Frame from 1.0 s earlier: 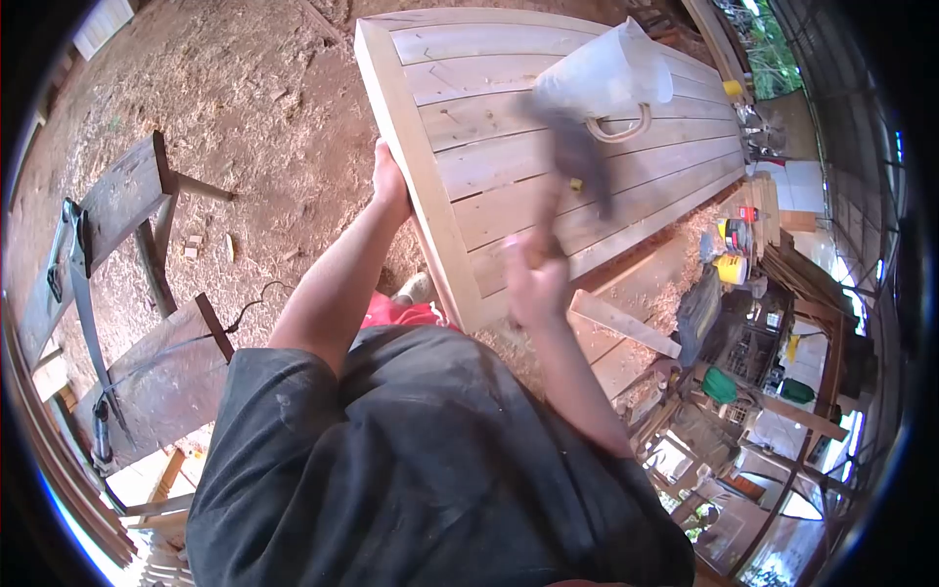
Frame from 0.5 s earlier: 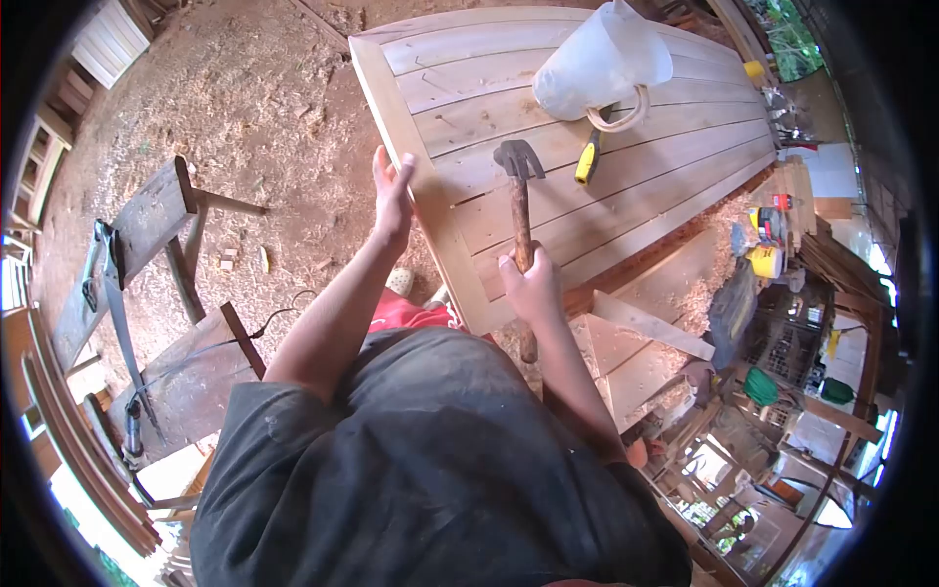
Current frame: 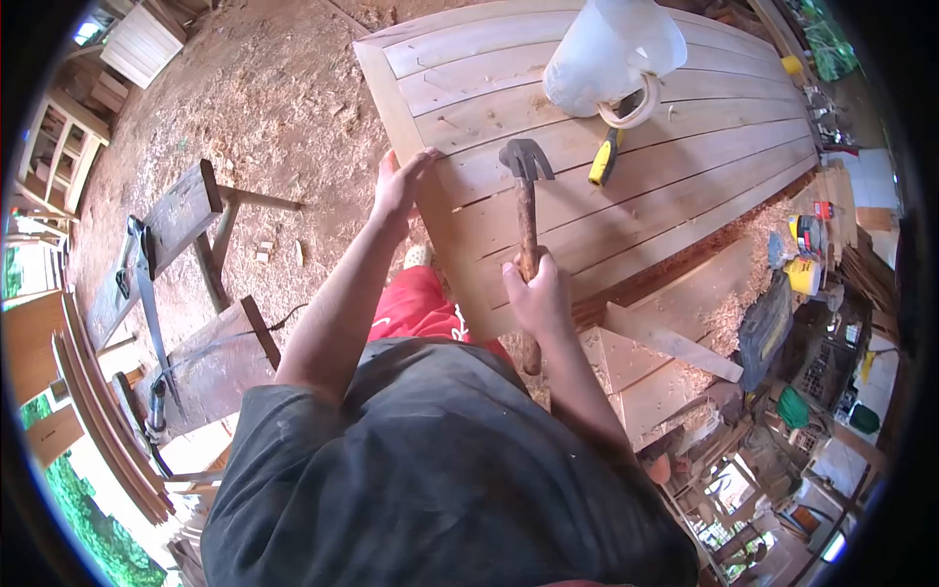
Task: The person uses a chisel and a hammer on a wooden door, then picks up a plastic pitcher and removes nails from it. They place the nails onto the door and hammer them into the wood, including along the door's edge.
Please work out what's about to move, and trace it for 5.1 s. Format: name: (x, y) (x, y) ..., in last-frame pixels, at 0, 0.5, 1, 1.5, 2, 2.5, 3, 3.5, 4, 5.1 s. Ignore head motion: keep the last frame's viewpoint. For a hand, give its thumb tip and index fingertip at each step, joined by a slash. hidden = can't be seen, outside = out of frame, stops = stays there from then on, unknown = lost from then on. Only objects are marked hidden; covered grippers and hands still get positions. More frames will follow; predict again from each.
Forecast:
claw hammer with wooden handle: (527, 210) (527, 218) (649, 217) (553, 191) (693, 194) (597, 197) (496, 146) (471, 157) (489, 149) (456, 108)
left hand: (429, 151)/(409, 148) (393, 102)/(386, 99) (388, 94)/(374, 91) (389, 94)/(374, 88) (389, 94)/(373, 90) (391, 95)/(373, 92) (362, 99)/(408, 105) (358, 67)/(394, 62) (362, 70)/(395, 65) (360, 70)/(402, 67)
right hand: (508, 265)/(522, 263) (493, 273)/(506, 287) (461, 201)/(466, 234) (468, 226)/(478, 238) (463, 181)/(468, 201) (455, 194)/(461, 208) (463, 204)/(474, 219) (465, 216)/(478, 226) (467, 215)/(481, 223) (453, 170)/(461, 180)

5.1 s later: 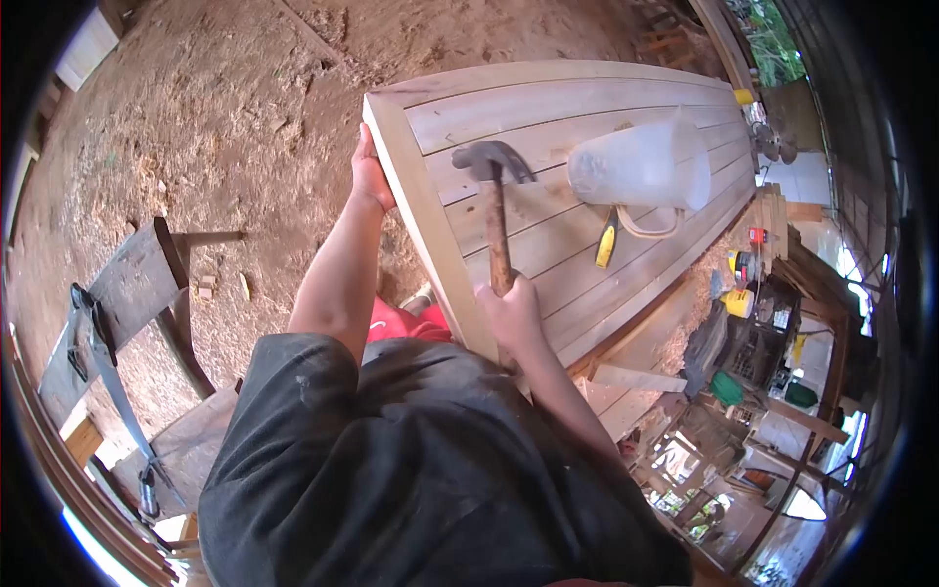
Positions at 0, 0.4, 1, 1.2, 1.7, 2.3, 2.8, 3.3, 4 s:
claw hammer with wooden handle: (494, 208) (562, 207) (531, 173) (546, 196) (496, 206) (523, 207) (566, 176) (497, 166) (603, 126)
right hand: (493, 278)/(501, 288) (512, 271)/(521, 281) (504, 259)/(516, 266) (506, 268)/(516, 275) (493, 273)/(504, 275) (506, 293)/(515, 300) (528, 273)/(533, 280) (495, 242)/(506, 253) (514, 224)/(524, 239)

